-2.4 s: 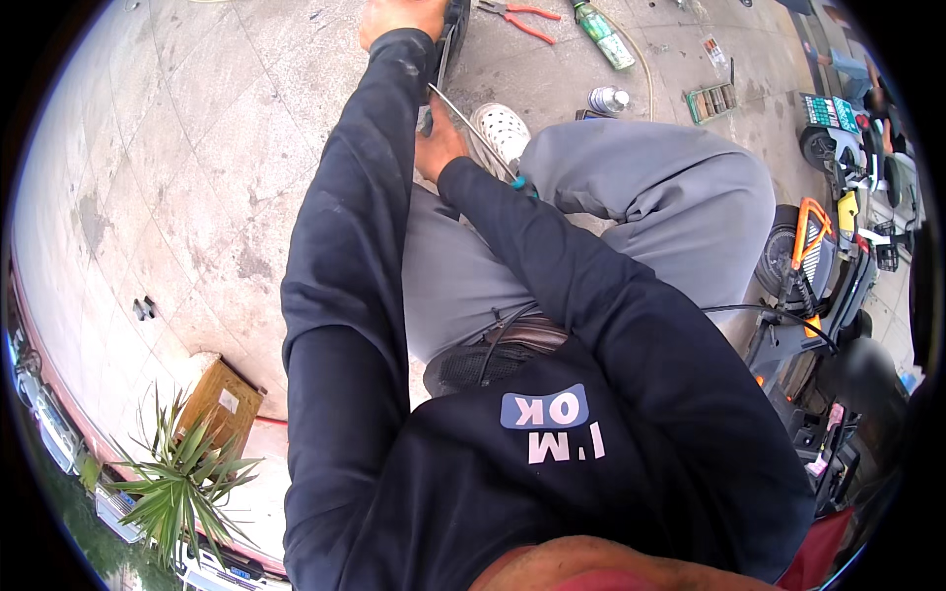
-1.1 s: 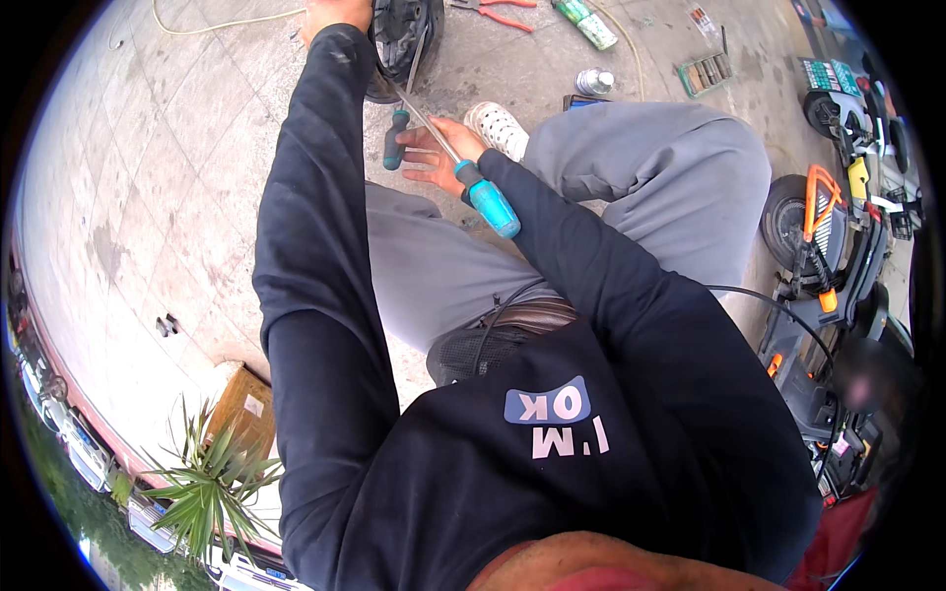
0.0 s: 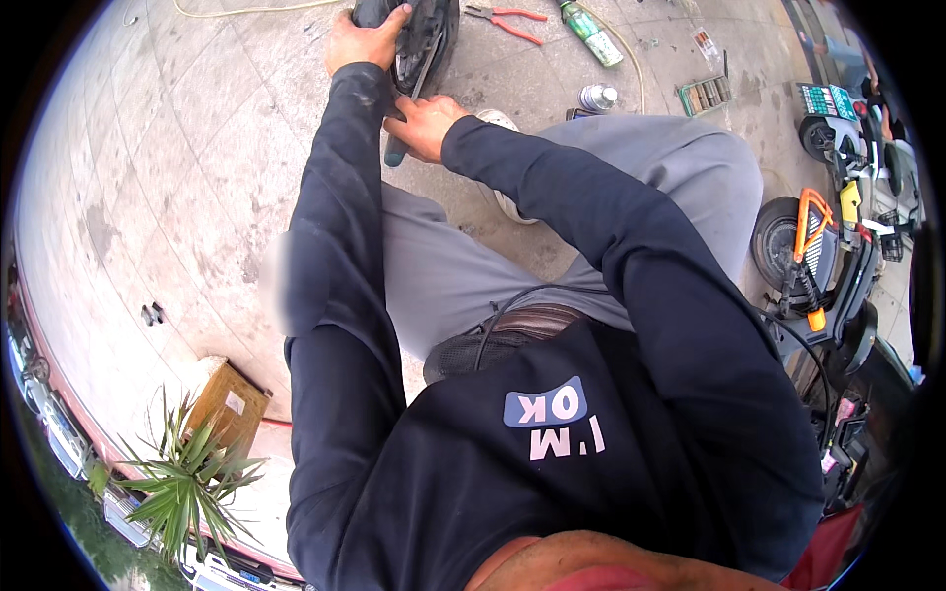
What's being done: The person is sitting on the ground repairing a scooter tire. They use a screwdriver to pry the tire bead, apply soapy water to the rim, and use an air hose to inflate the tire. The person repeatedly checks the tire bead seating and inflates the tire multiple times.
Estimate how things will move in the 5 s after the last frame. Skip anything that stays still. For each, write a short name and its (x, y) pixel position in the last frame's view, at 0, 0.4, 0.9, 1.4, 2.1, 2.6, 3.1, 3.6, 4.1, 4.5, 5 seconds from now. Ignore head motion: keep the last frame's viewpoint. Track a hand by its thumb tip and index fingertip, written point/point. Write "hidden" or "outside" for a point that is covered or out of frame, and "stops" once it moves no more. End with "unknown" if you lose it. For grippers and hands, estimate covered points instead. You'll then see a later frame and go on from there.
black scooter wheel with tire: (414, 37) (408, 42) (404, 43) (394, 48) (385, 54) (390, 53) (385, 52) (396, 47) (389, 52) stops
teal-handled tire lever: (459, 158) (460, 159) (440, 149) (437, 137) (439, 143) (435, 134) (431, 135) (427, 138) (426, 144) (430, 152) (431, 154)
teal-handled tire lever: (415, 92) (435, 62) (461, 27) outside outside outside (452, 13) (441, 14) (461, 53) (481, 93) (476, 93)
left hand: (407, 12)/(344, 15) (405, 32)/(343, 29) (392, 53)/(348, 44) (367, 78)/(326, 70) (343, 64)/(294, 63) (359, 62)/(304, 57) (375, 58)/(318, 49) (392, 64)/(333, 56) (381, 67)/(320, 65) (376, 58)/(313, 65) (366, 58)/(310, 68)
right hand: (412, 144)/(392, 120) outside outside outside outside outside outside outside (490, 44)/(489, 29) (534, 111)/(516, 86) (518, 108)/(504, 92)

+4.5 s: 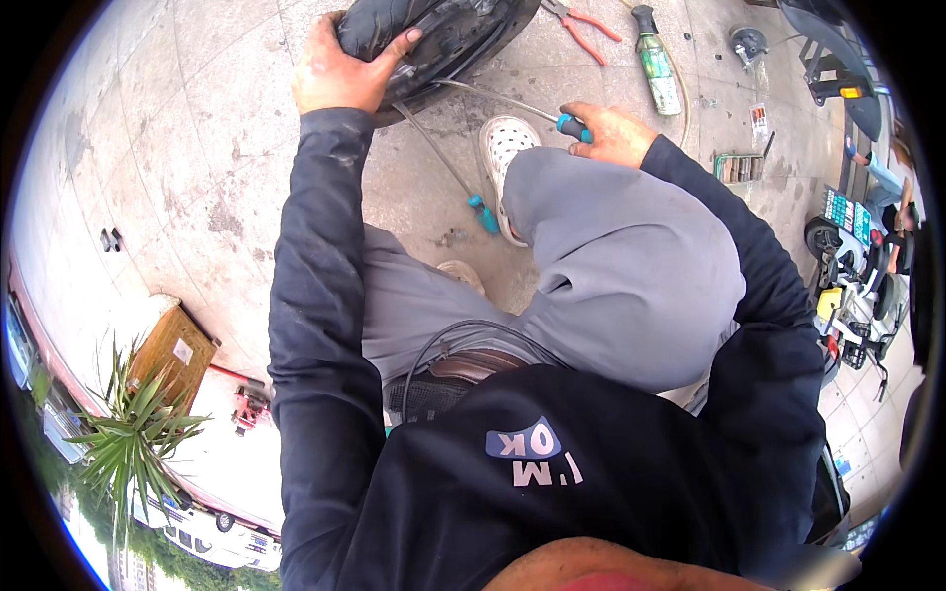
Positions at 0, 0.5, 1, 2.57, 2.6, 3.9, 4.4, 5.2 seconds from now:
black scooter wheel with tire: (440, 35) (437, 26) (416, 34) (399, 5) (404, 6) outside (377, 2) (419, 22)
teal-handled tire lever: (451, 170) (449, 166) (449, 173) (444, 148) (444, 146) (424, 128) (418, 144) (418, 163)
teal-handled tire lever: (525, 106) (519, 106) (523, 105) (496, 119) (490, 120) (464, 91) (477, 103) (547, 132)
left hand: (422, 36)/(340, 19) (409, 28)/(336, 19) (381, 31)/(309, 33) (321, 24)/(318, 59) (321, 20)/(321, 55) outside (299, 11)/(309, 12) (390, 18)/outside
right hand: (576, 150)/(566, 111) (561, 143)/(551, 115) (570, 133)/(565, 113) (560, 195)/(557, 180) (560, 196)/(557, 180) (510, 140)/(508, 128) (533, 142)/(532, 128) (624, 152)/(622, 130)

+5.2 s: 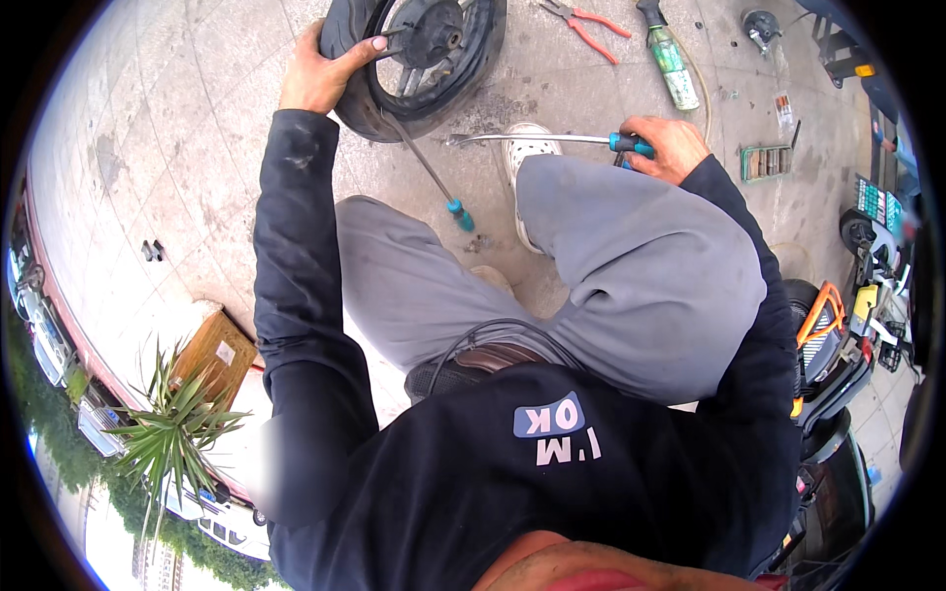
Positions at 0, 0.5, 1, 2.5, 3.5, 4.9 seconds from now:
black scooter wheel with tire: (417, 44) (450, 50) (420, 66) (369, 190) (381, 165) hidden
teal-handled tire lever: (435, 177) (444, 195) (438, 229) hidden (373, 274) hidden
teal-handled tire lever: (562, 137) (531, 51) (601, 90) stops
left hand: (386, 46)/(340, 25) (450, 49)/(387, 15) (408, 107)/(344, 88) (395, 249)/(361, 213) (353, 226)/(316, 204) unknown
right hand: (634, 153)/(630, 131) (607, 39)/(599, 18) (588, 40)/outside (445, 171)/(428, 133) (444, 121)/(394, 94) outside

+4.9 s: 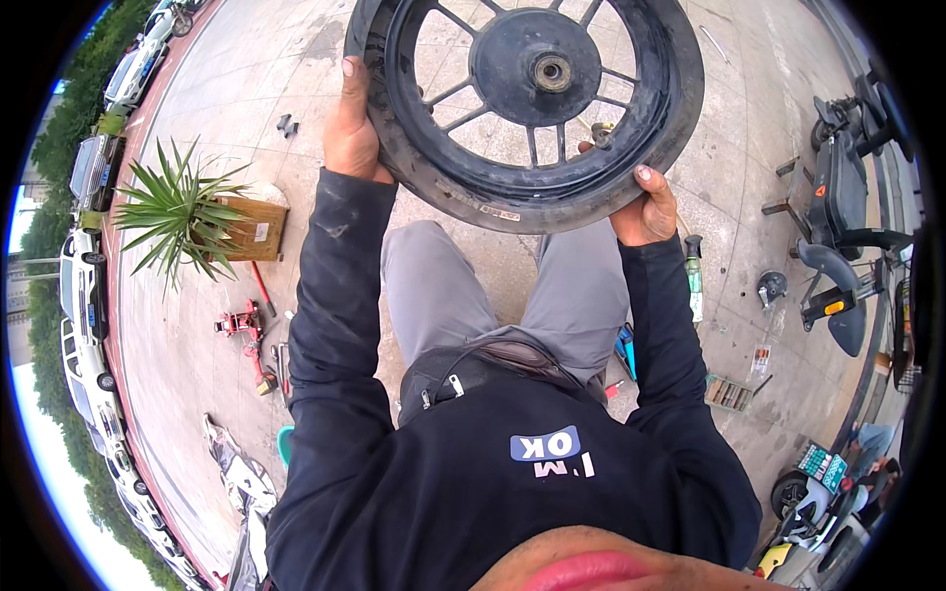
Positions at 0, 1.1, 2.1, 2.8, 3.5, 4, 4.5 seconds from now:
black scooter wheel with tire: (525, 81) (448, 113) (449, 176) (447, 171) (449, 177) (446, 182) (427, 196)
teal-handled tire lever: hidden hidden (532, 189) (481, 224) (504, 194) (483, 195) (514, 162)
left hand: (348, 66)/(401, 70) (421, 81)/(387, 75) (444, 155)/(405, 159) (447, 158)/(409, 164) (447, 166)/(407, 169) (437, 173)/(396, 175) (402, 197)/(368, 200)
right hand: (640, 170)/(616, 132) (551, 216)/(557, 225) (550, 219)/(549, 201) (480, 233)/(483, 226) (517, 207)/(520, 198) (499, 222)/(499, 202) (557, 166)/(535, 153)

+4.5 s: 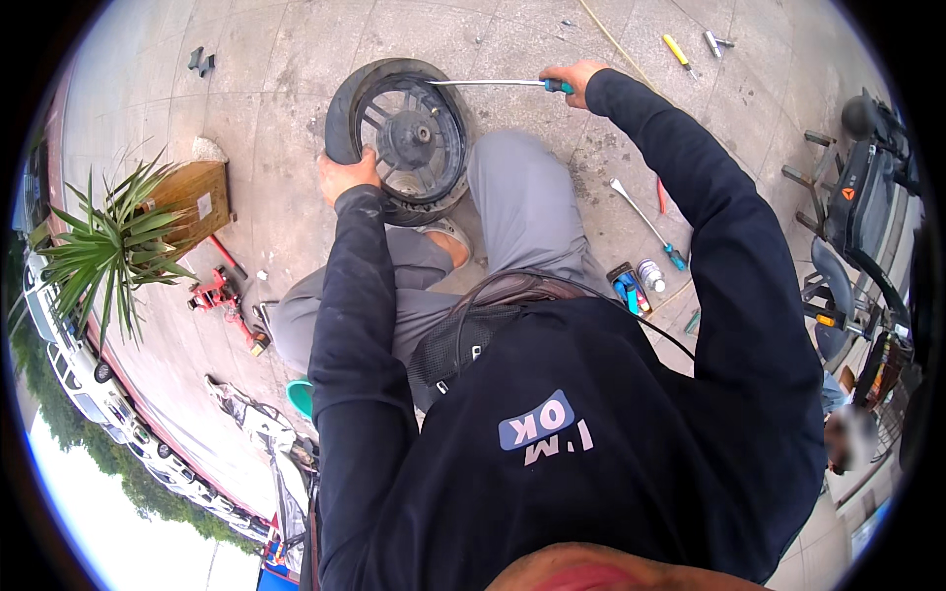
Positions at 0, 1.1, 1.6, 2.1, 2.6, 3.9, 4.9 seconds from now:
black scooter wheel with tire: (402, 140) (409, 142) (421, 158) (462, 163) (432, 161) (438, 159) (425, 158)
teal-handled tire lever: (514, 83) (519, 85) (550, 98) (587, 240) (579, 224) (547, 269) (495, 281)
left hand: (369, 149)/(324, 157) (424, 83)/(399, 83) (428, 117)/(391, 104) (461, 185)/(431, 144) (443, 178)/(411, 154) (458, 177)/(416, 148) (439, 174)/(401, 139)
right hand: (573, 97)/(544, 75) (593, 96)/(586, 83) (626, 94)/(616, 77) (498, 168)/(456, 119) (466, 165)/(432, 144) (468, 172)/(450, 148) (448, 176)/(440, 148)

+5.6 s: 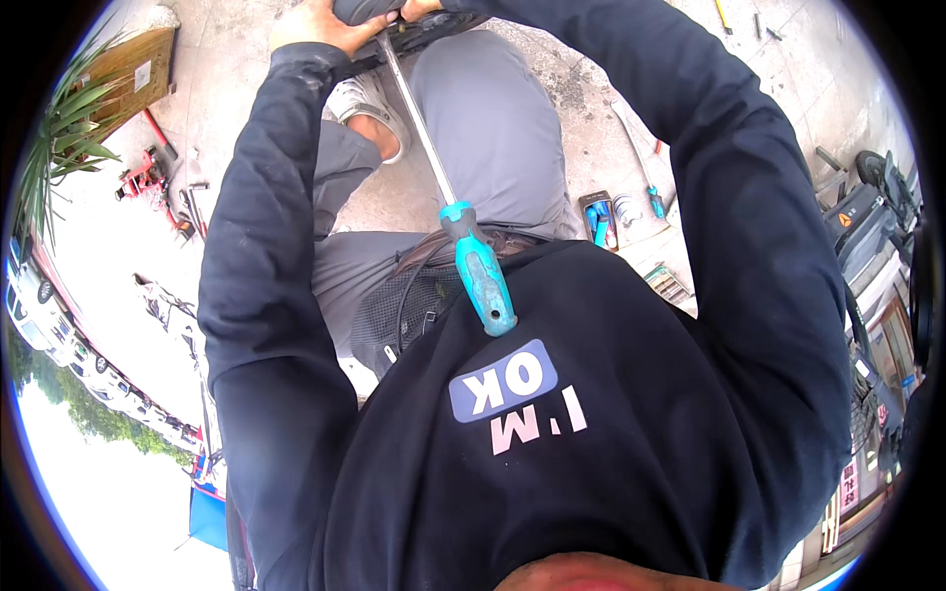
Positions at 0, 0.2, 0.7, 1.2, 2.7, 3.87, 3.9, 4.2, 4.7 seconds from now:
black scooter wheel with tire: (392, 22) (392, 18) (407, 32) (409, 26) (410, 21) (415, 8) (421, 3) outside (430, 3)
teal-handled tire lever: (440, 177) (446, 168) (479, 142) hidden outside stops
left hand: (390, 14)/outside (381, 17)/outside outside outside (386, 39)/(344, 14) (366, 29)/outside (369, 28)/outside (357, 32)/outside (372, 44)/outside
right hand: (411, 18)/outside (429, 9)/outside (403, 3)/outside outside (476, 96)/(454, 92) (448, 38)/(442, 15) (454, 36)/(448, 13) (466, 53)/(455, 22) (512, 81)/(516, 58)

